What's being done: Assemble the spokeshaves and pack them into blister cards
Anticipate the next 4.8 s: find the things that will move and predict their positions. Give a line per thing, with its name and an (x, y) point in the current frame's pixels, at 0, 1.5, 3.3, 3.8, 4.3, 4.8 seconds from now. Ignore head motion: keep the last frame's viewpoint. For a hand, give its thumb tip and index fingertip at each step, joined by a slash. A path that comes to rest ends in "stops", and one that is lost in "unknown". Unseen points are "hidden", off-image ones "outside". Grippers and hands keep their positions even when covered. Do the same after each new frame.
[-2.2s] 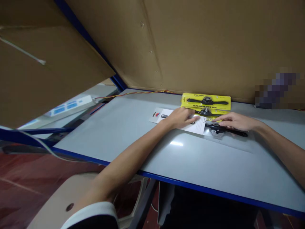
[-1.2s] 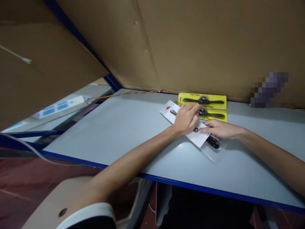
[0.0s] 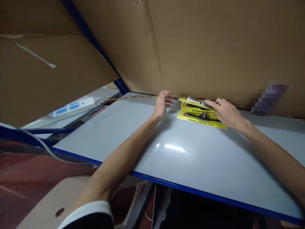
yellow backing card: (200, 106) (202, 134) hidden (159, 114) (147, 116) (147, 116)
black spokeshave: (203, 104) (204, 133) (207, 134) (207, 138) stops
clear plastic blister: (201, 104) (204, 133) (203, 132) (252, 125) (254, 134) (274, 137)
left hand: (167, 92)/(172, 94) (191, 125)/(186, 131) unknown
right hand: (213, 111)/(205, 102) (218, 142)/(219, 137) (210, 141)/(208, 125) (255, 132)/(255, 115) (233, 128)/(230, 117) (202, 122)/(203, 115)

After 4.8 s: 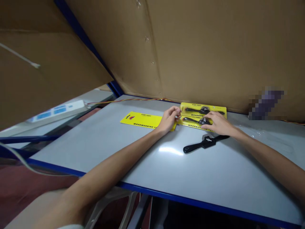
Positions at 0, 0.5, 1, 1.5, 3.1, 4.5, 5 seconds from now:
yellow backing card: (198, 123) (201, 126) (200, 121) (202, 121) (154, 118) stops
yellow backing card: (203, 110) (203, 110) (203, 110) (203, 110) (203, 110) (201, 116) (200, 114)
black spokeshave: (203, 122) (209, 126) (208, 121) (208, 123) (208, 137) stops
black spokeshave: (204, 110) (204, 110) (204, 110) (204, 110) (204, 110) (208, 119) (210, 118)
clear plastic blister: (202, 122) (207, 126) (206, 121) (207, 123) (259, 135) (273, 139) (273, 139)
clear plastic blister: (204, 110) (204, 110) (204, 110) (204, 110) (204, 110) (206, 118) (209, 118)
left hand: (182, 110)/(180, 114) (178, 113)/(179, 113) (181, 110)/(187, 112) (183, 110)/(184, 111) (148, 103)/(148, 101) (180, 109)/(182, 113) (186, 113)/(186, 111)
right hand: (201, 126)/(202, 119) (204, 129)/(205, 125) (205, 128)/(203, 114) (204, 129)/(204, 117) (262, 139)/(264, 130) (210, 125)/(208, 115) (211, 125)/(208, 114)

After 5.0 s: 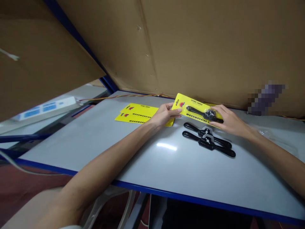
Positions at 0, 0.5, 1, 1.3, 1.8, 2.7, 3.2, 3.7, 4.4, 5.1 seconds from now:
yellow backing card: (198, 111) (140, 94) (140, 103) (140, 112) (140, 112) (140, 112) (140, 112) hidden hidden hidden
yellow backing card: (198, 105) (198, 105) (198, 105) (198, 105) (197, 107) (189, 100) (167, 107) (151, 113) (145, 114) (161, 107)
black spokeshave: (208, 114) (210, 121) stops
black spokeshave: (201, 104) (201, 104) (201, 104) (201, 104) (203, 106) (206, 105) (211, 119) stops
clear plastic blister: (207, 114) (217, 108) (258, 131) hidden hidden hidden hidden hidden hidden hidden
clear plastic blister: hidden (200, 105) (200, 105) (200, 105) (202, 106) (206, 105) (209, 98) (256, 129) (251, 123) (251, 123)
left hand: (184, 109)/(184, 107) (115, 92)/(113, 86) unknown
right hand: (209, 122)/(206, 110) (223, 121)/(222, 111) (260, 135)/(260, 126) (210, 110)/(207, 101) (201, 111)/(205, 105) (206, 112)/(204, 97) (215, 108)/(215, 97) (258, 134)/(260, 128) (202, 114)/(202, 113) (183, 117)/(178, 114)

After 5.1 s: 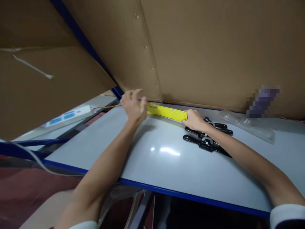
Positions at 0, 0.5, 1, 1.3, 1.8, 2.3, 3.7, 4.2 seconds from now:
yellow backing card: (163, 112) (157, 111) (158, 117) stops
black spokeshave: (206, 145) (206, 145) (206, 145) (206, 145) (203, 142) (202, 141) (204, 141) (201, 140)
left hand: (147, 97)/(146, 98) (137, 100)/(137, 101) (143, 107)/(143, 104) (169, 114)/(172, 114) (196, 139)/(196, 141) (195, 140)/(194, 141) (198, 145)/(196, 139) (198, 143)/(198, 139)
right hand: (184, 121)/(179, 118) (183, 120)/(177, 119) (178, 125)/(173, 126) (181, 122)/(177, 114) (207, 144)/(205, 142) (206, 142)/(203, 141) (207, 144)/(205, 140) (205, 147)/(204, 149)

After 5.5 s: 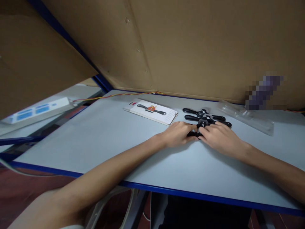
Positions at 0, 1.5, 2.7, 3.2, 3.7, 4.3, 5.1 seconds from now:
black spokeshave: (195, 134) (202, 146) stops
left hand: (196, 137)/(195, 134) (194, 125)/(194, 118) (190, 131)/(192, 128) (190, 126)/(191, 125) (194, 127)/(195, 127) stops
right hand: (205, 135)/(202, 135) (202, 127)/(205, 126) (204, 128)/(203, 126) (200, 126)/(202, 123) (202, 125)/(201, 125) (207, 124)/(206, 125) (208, 125)/(204, 125)

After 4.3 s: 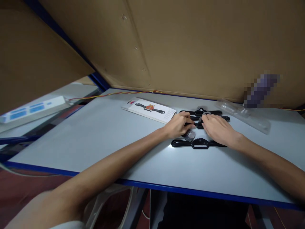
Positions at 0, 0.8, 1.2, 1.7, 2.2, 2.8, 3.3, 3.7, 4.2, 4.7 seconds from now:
right hand: (206, 122)/(204, 123) (207, 123)/(203, 123) (206, 125)/(202, 129) (207, 123)/(203, 126) (203, 124)/(200, 126) (205, 124)/(203, 125) (204, 128)/(203, 129) (206, 122)/(201, 125) (206, 122)/(200, 119) (210, 116)/(207, 113)

